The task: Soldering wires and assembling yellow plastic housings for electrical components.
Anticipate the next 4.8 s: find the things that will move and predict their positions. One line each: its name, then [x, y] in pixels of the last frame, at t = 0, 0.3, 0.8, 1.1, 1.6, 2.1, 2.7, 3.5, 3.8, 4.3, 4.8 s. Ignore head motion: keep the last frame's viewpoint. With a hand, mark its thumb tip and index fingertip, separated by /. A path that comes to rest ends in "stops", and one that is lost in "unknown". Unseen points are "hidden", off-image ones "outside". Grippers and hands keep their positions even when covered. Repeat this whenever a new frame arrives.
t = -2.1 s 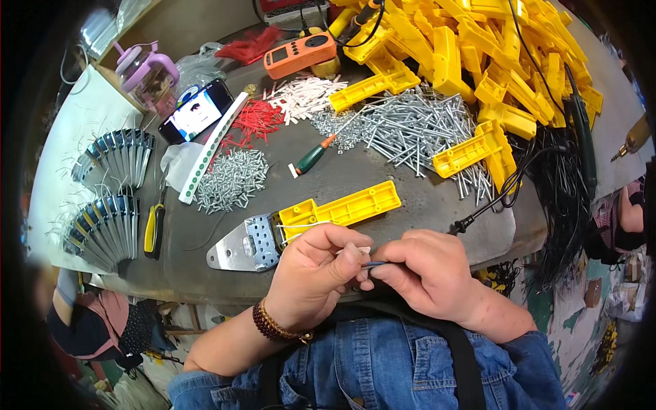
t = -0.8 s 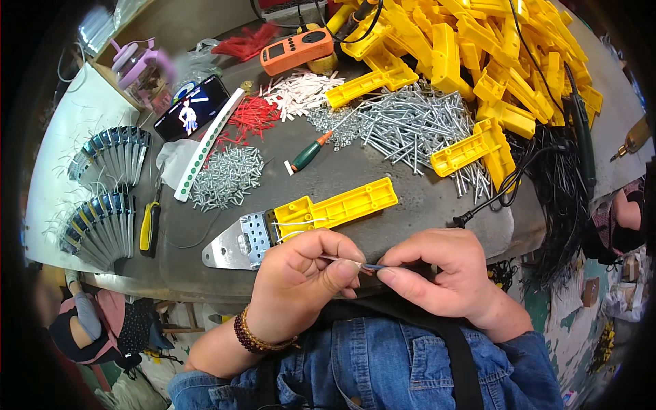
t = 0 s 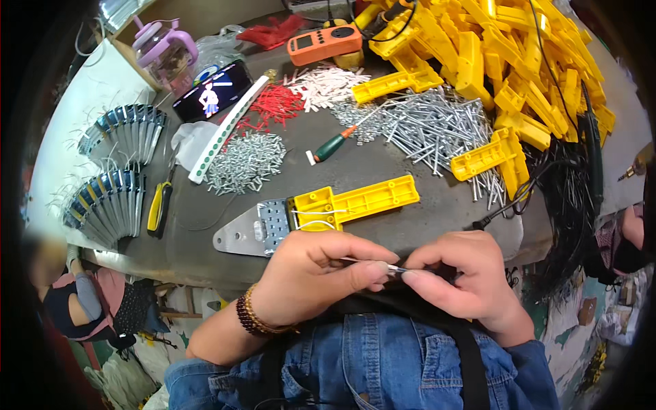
black power cord: [482, 223] [487, 224] [480, 227] [475, 225] [506, 233] [497, 233] [495, 233] [486, 233] [485, 235] [489, 231] [499, 235]
white insulating sleeve: [379, 265] [385, 268] [394, 269] [401, 268] [413, 266] [406, 249] [403, 250] hidden hidden hidden hidden
red indicator light with leads: hidden hidden hidden hidden hidden hidden hidden hidden hidden [377, 189] [407, 168]
left hand: [385, 274]/[391, 261] [379, 272]/[386, 260] [380, 277]/[391, 259] [391, 297]/[406, 286] [384, 274]/[382, 258] [358, 240]/[343, 226] [368, 258]/[360, 231] [256, 128]/[254, 123] [252, 107]/[253, 105] [378, 222]/[369, 216] [322, 236]/[310, 214]
right hand: [414, 280]/[417, 271] [416, 285]/[419, 276] [406, 282]/[413, 270] [411, 299]/[399, 233] [425, 281]/[417, 252] [406, 258]/[406, 255] [407, 257]/[404, 254] [401, 248]/[396, 265] [401, 250]/[396, 267] [390, 243]/[386, 237] [420, 224]/[413, 242]

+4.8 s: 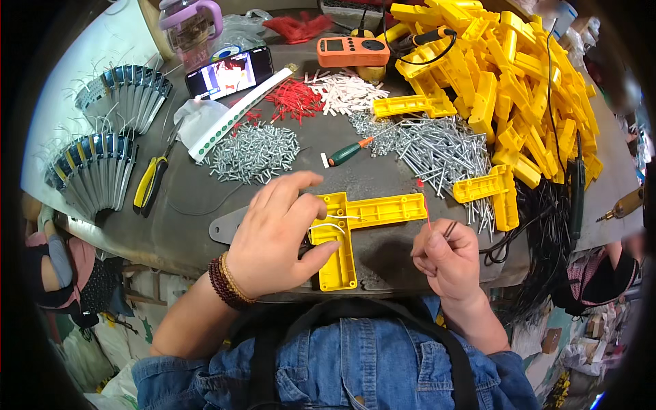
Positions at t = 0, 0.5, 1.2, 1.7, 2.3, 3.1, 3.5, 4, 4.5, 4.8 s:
yellow housing base with metal plate: [331, 218] [343, 243] [342, 230] [343, 231] [341, 230] [344, 231] [346, 231] [346, 237] [353, 248] [353, 248]
black power cord: [495, 253] [458, 261] [470, 249] [465, 248] [461, 249] [464, 253] [464, 251] [447, 246] [451, 245] [453, 247]
red indicator light with leads: [420, 186] hidden hidden hidden hidden hidden hidden hidden [359, 261] [361, 249]
left hand: [329, 239]/[323, 215] [341, 279]/[338, 276] [349, 257]/[347, 251] [352, 256]/[352, 254] [348, 262]/[353, 256] [348, 267]/[349, 267] [348, 266]/[349, 265] [346, 273]/[346, 273] [338, 268]/[339, 256] [338, 245]/[339, 238]
right hand: [427, 237]/[416, 254] [374, 276]/[376, 269] [379, 269]/[384, 255] [380, 261]/[382, 251] [378, 258]/[378, 253] [383, 278]/[381, 269] [378, 279]/[376, 267] [375, 291]/[373, 276] [370, 303]/[371, 288] [383, 292]/[391, 284]

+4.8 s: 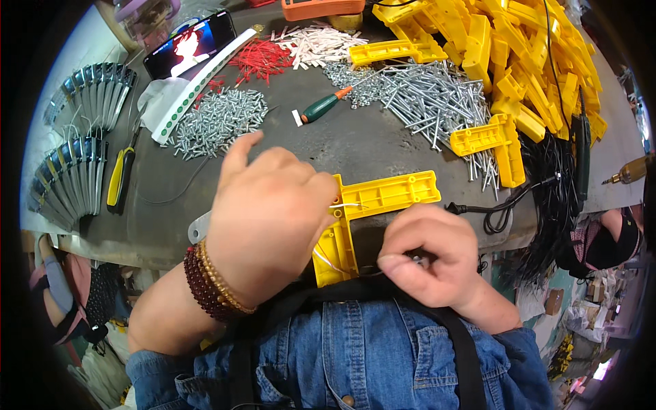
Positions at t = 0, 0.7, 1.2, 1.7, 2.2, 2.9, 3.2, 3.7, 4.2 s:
black power cord: [457, 209] [501, 198] [504, 194] [500, 202] [504, 197] [506, 198] [507, 198] [512, 198] [521, 190]
red indicator light with leads: [343, 219] [340, 183] hidden hidden hidden hidden hidden hidden hidden
left hand: [319, 215]/[318, 206] [322, 204]/[326, 189] [325, 203]/[338, 183] [327, 206]/[342, 190] [331, 210]/[336, 199] [332, 221]/[335, 212] [345, 232]/[338, 212] [347, 217]/[343, 208] [338, 236]/[323, 176]
right hand: [376, 268]/[384, 258] [363, 203]/[364, 189] [371, 191]/[370, 188] [372, 191]/[375, 189] [380, 208]/[386, 207] [376, 221]/[376, 212] [376, 214]/[370, 202] [384, 215]/[374, 203] [379, 202]/[371, 191]

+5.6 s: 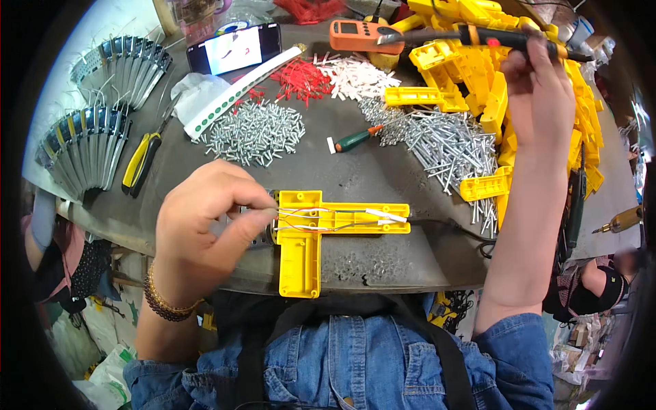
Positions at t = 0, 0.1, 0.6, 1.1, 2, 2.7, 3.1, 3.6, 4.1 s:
black power cord: [422, 222] [422, 222] [422, 222] [422, 222] [422, 222] [422, 222] [422, 222] [422, 222] [508, 229]
black and yellow soldering iron: [482, 37] [486, 93] [422, 124] [422, 127] [431, 139] [428, 143] [433, 139] [470, 25] [433, 31]
thin solder wire: [279, 210] [293, 211] [313, 214] [321, 212] [320, 232] [327, 235] [301, 150] [216, 196] [216, 196]
left hand: [263, 215]/[261, 208] [269, 215]/[269, 208] [287, 211]/[286, 203] [291, 213]/[292, 203] [291, 231]/[293, 225] [302, 235]/[301, 229] [271, 158]/[286, 141] [277, 184]/[282, 174] [308, 235]/[301, 226]
right hand: [538, 39]/[523, 29] [533, 57]/[508, 53] [471, 74]/[435, 94] [479, 76]/[445, 84] [491, 81]/[453, 79] [496, 84]/[453, 80] [506, 83]/[464, 80] [483, 18]/[485, 12] [407, 231]/[408, 213]

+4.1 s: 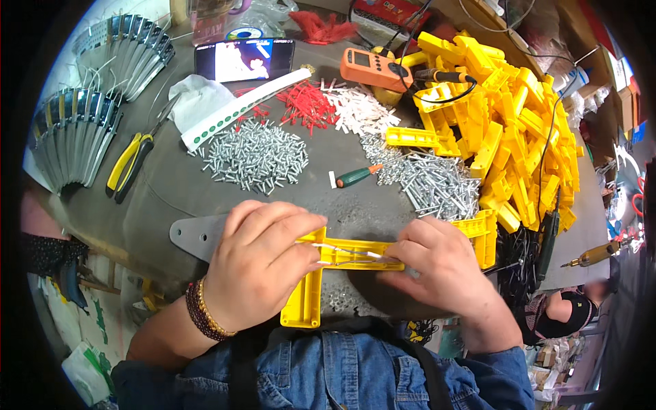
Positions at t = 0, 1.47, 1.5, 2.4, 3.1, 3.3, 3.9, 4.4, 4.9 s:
yellow housing base with metal plate: [311, 251] [313, 276] [314, 277] [321, 273] [320, 271] [316, 277] [306, 275] [343, 284] [327, 260]
black power cord: [492, 270] [477, 273] [477, 273] [429, 258] [429, 258] [429, 258] [429, 258] [443, 244] [399, 252]
green and orange screwdriver: [357, 175] [357, 175] [357, 175] [470, 155] [410, 279] [381, 286] [380, 146] [365, 182] [365, 182]
white insulating sleeve: [379, 256] [345, 261] [344, 261] [348, 253] hidden hidden hidden hidden hidden
left hand: [309, 267]/[306, 259] [316, 264]/[313, 253] [317, 263]/[313, 252] [316, 257]/[323, 246] [308, 260]/[320, 243] [316, 272]/[324, 236] [348, 122]/[347, 106] [358, 254]/[359, 242] [341, 304]/[327, 288]
right hand: [399, 266]/[402, 251] [366, 264]/[374, 251] [363, 265]/[373, 253] [447, 169]/[449, 141] [478, 270]/[377, 302] [451, 282]/[356, 307] [456, 162]/[409, 119] [451, 252]/[457, 243] [419, 259]/[407, 249]

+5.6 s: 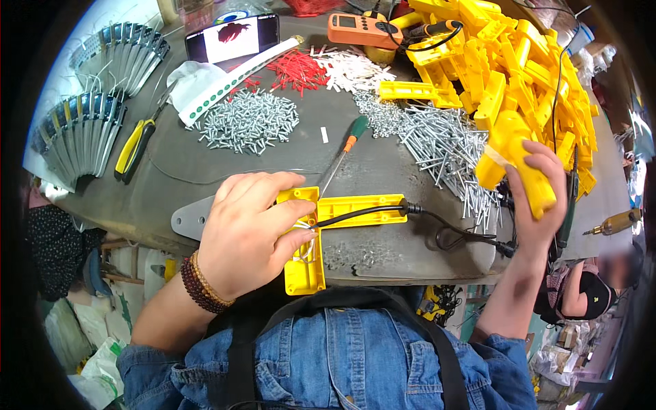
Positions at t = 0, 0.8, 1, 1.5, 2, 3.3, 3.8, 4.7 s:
yellow housing base with metal plate: [303, 213] [309, 216] [307, 218] [304, 216] [308, 211] [281, 217] stops
yellow housing cover: [512, 159] [422, 309] [493, 194] [442, 93] [482, 214] [312, 220] stops
long silver screw: hidden hidden hidden hidden hidden hidden [458, 136] [362, 265]
left hand: [300, 238]/[302, 208] [299, 242]/[308, 211] [300, 242]/[308, 208] [303, 238]/[306, 205] [295, 234]/[306, 193] [318, 147]/[325, 142] [323, 146]/[327, 145] [351, 196]/[377, 183]
right hand: [514, 168]/[528, 157] [462, 312]/[447, 281] [469, 253]/[454, 227] [394, 148]/[384, 139] [424, 213]/[421, 173] [428, 164]/[429, 154] [451, 150]/[450, 134] [381, 276]/[381, 269]

